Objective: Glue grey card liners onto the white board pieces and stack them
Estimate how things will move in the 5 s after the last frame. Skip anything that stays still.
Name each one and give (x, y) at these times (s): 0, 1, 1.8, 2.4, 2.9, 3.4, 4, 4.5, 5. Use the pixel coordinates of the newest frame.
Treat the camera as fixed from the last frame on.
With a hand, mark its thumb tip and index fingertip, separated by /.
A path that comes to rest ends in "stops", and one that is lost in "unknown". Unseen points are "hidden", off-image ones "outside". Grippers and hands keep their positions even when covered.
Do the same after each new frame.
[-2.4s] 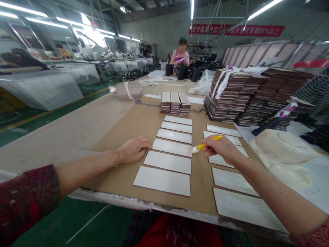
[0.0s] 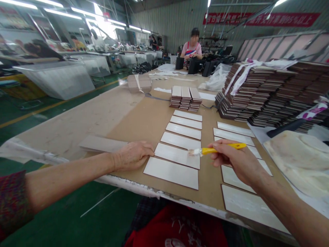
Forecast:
yellow-handled glue brush: (215, 150) (178, 145) (216, 156) (181, 146) (206, 154) (222, 149) (198, 156) (170, 167) (178, 167)
left hand: (147, 155)/(155, 158) (147, 155)/(155, 158) (147, 155)/(155, 158) (147, 156)/(155, 158) (147, 156)/(155, 158) (146, 155)/(156, 154) (137, 180)/(148, 174) stops
right hand: (211, 146)/(208, 148) (177, 142)/(176, 145) (213, 151)/(213, 157) (180, 143)/(178, 146) (203, 150)/(201, 154) (221, 145)/(217, 145) (200, 148)/(194, 152) (170, 166)/(166, 166) (176, 167)/(173, 170)

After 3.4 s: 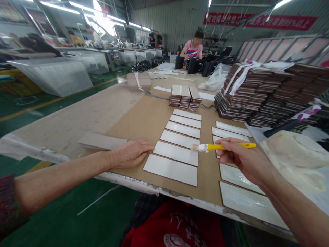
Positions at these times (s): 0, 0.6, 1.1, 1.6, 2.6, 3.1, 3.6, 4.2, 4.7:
yellow-handled glue brush: (221, 147) (197, 153) (171, 164) (178, 164) (181, 161) (173, 153) (179, 162) (214, 173) (177, 162)
left hand: (147, 152)/(156, 152) (137, 176)/(148, 170) (136, 178)/(147, 172) stops
right hand: (220, 143)/(217, 143) (200, 145)/(194, 150) (170, 163)/(166, 162) (176, 164)/(173, 167) (181, 159)/(178, 159) (171, 151)/(169, 156) (178, 160)/(178, 166) (212, 169)/(211, 176) (177, 163)/(172, 162)

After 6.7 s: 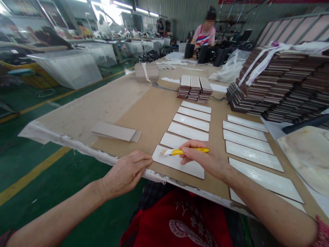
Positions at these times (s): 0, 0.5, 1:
yellow-handled glue brush: (184, 152) (199, 152) (198, 158)
right hand: (183, 150)/(181, 154) (195, 149)/(192, 154) (197, 158)/(196, 163)

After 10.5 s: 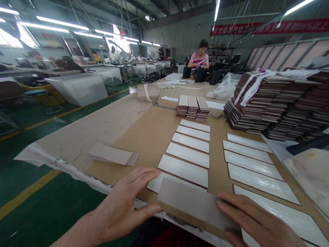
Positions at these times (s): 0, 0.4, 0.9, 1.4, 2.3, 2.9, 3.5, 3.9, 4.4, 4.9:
grey card liner: (193, 203) (186, 179) (175, 186) (173, 186) (171, 186) (172, 186) (172, 187) (172, 186) (173, 187) (177, 191)
left hand: (157, 205)/(161, 176) (146, 184)/(149, 184) (147, 184)/(149, 186) (147, 184)/(149, 185) (144, 182)/(148, 182) (149, 185)/(154, 183) (149, 186)/(152, 185) (150, 186)/(152, 185) (153, 195)/(160, 184) (154, 197)/(160, 183)
right hand: (233, 223)/(217, 203) (211, 200)/(204, 182) (199, 201)/(192, 187) (197, 200)/(189, 189) (196, 200)/(189, 188) (195, 202)/(188, 189) (195, 203)/(189, 192) (194, 204)/(188, 193) (180, 225)/(182, 193) (214, 219)/(211, 197)

